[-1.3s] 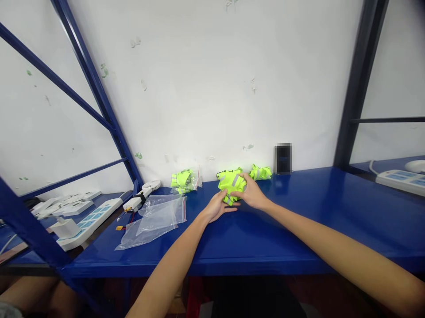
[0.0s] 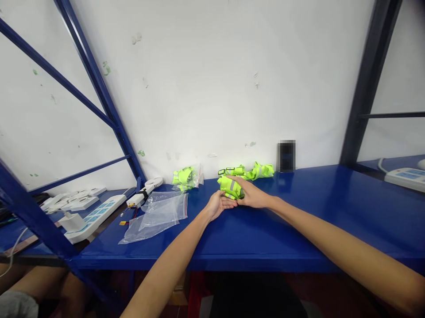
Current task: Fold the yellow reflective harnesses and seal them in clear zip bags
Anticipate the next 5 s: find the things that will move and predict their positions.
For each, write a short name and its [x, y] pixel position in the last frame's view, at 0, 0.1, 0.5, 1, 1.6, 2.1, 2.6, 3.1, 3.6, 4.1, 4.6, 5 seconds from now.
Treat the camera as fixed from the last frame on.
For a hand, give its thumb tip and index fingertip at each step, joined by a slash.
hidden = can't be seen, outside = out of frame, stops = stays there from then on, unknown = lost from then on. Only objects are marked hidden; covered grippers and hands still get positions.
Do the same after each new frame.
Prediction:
yellow reflective harness: [230, 187] [231, 189] [235, 182] [238, 178] [232, 181] [235, 183] [232, 186] [230, 191] [229, 195] [206, 200] [211, 206] [212, 207]
clear zip bag: [165, 209] [165, 209] [165, 209] [168, 208] [204, 190] [209, 188] [208, 191] [209, 198] [208, 199] [217, 201] [216, 204] [216, 205]
left hand: [225, 193]/[232, 199] [225, 194]/[230, 199] [227, 199]/[233, 197] [186, 223]/[189, 191] [223, 198]/[214, 169] [232, 199]/[221, 172] [235, 203]/[220, 172] [238, 208]/[228, 178] [234, 208]/[229, 185] [242, 216]/[239, 184] [229, 186]/[227, 191] [228, 184]/[226, 187]
right hand: [236, 201]/[226, 177] [235, 203]/[226, 177] [236, 189]/[233, 170] [237, 187]/[237, 170] [234, 183]/[232, 173] [235, 183]/[233, 174] [232, 186]/[230, 178] [229, 195]/[230, 179] [230, 199]/[230, 187] [230, 191]/[225, 196] [229, 194]/[233, 202] [229, 197]/[233, 197]

